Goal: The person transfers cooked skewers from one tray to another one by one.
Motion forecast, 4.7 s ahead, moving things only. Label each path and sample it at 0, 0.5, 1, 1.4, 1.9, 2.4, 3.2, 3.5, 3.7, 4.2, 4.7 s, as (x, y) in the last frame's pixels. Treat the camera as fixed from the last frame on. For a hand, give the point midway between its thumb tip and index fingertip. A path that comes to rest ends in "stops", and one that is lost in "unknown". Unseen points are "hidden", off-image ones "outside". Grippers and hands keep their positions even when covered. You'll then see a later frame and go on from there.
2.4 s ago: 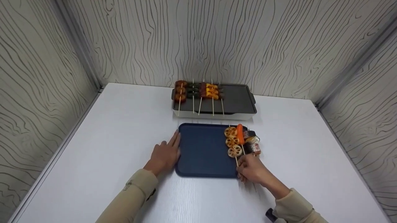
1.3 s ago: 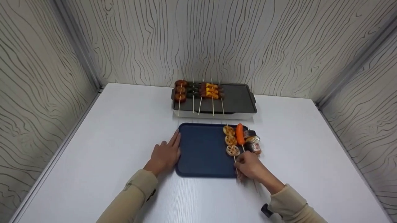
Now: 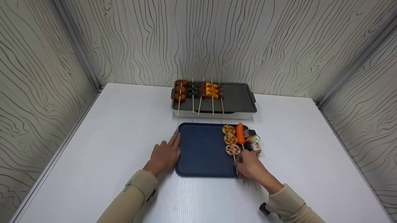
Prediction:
brown meat skewer: (221, 92) (221, 92) (221, 92) (221, 92) (221, 92) (221, 92) (220, 91) (221, 91) (222, 91) (240, 90) (251, 94)
right hand: (240, 170) (241, 175) (240, 175) (243, 168) (253, 153) (254, 121) (229, 114) (231, 114) (234, 115) (249, 122) (258, 132)

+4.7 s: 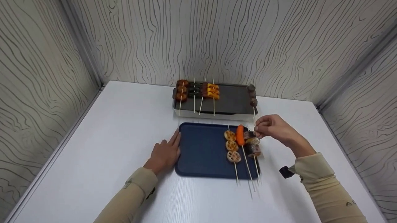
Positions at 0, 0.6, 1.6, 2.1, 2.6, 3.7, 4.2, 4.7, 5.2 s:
brown meat skewer: (252, 95) (244, 116) (220, 142) stops
left hand: (185, 146) (185, 146) (185, 146) (185, 146) (185, 146) (185, 146) (185, 146) (186, 146) (208, 133)
right hand: (259, 133) (253, 157) (229, 179) (229, 177) (230, 176) (269, 152) (261, 169) stops

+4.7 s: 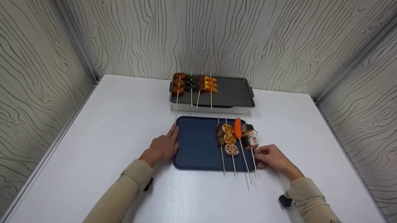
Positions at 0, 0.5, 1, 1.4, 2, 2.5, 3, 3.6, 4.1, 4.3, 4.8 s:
yellow chunk skewer: (210, 84) (210, 84) (210, 84) (211, 84) (212, 78) (215, 86) (214, 107) (209, 128) (211, 134) stops
left hand: (183, 140) (205, 126) (215, 102) (217, 107) (218, 103) (219, 113) (220, 139) (215, 158) (218, 164) stops

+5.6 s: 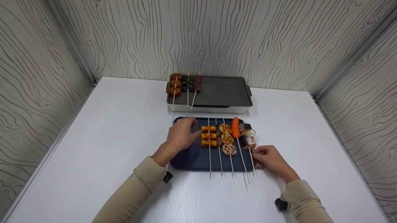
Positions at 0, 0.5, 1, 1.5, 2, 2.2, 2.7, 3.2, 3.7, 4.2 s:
dark red meat skewer: (198, 84) (198, 84) (198, 83) (199, 83) (203, 81) (204, 77) (207, 81) (208, 98) (204, 116) (198, 131)
left hand: (205, 135) (205, 107) (203, 102) (204, 106) (202, 104) (205, 104) (206, 108) (205, 128) (203, 149) (200, 162)

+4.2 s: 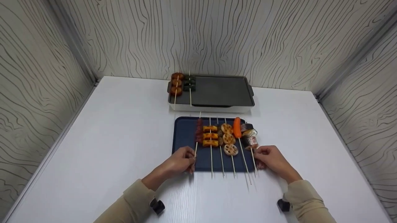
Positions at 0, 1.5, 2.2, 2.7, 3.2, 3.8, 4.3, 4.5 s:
green pepper skewer: (190, 83) (190, 83) (190, 83) (190, 82) (192, 79) (193, 82) (193, 105) (193, 116)
left hand: (201, 163) (199, 153) (199, 100) (195, 101) (197, 103) (194, 108) (194, 133) (193, 143)

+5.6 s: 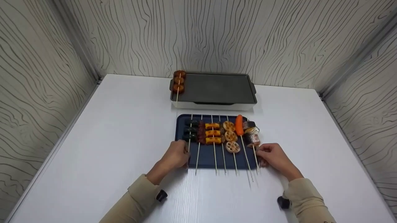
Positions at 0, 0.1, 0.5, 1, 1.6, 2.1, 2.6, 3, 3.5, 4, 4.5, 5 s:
round brown mushroom skewer: (179, 81) (179, 81) (179, 81) (179, 81) (179, 81) (179, 81) (180, 82) (180, 85) (174, 100) (175, 117) (178, 126) (178, 127)
left hand: (193, 160) (194, 160) (195, 160) (190, 137) (184, 102) (183, 102) (185, 105) (185, 113) (180, 133) (180, 152) (184, 159) (185, 159)

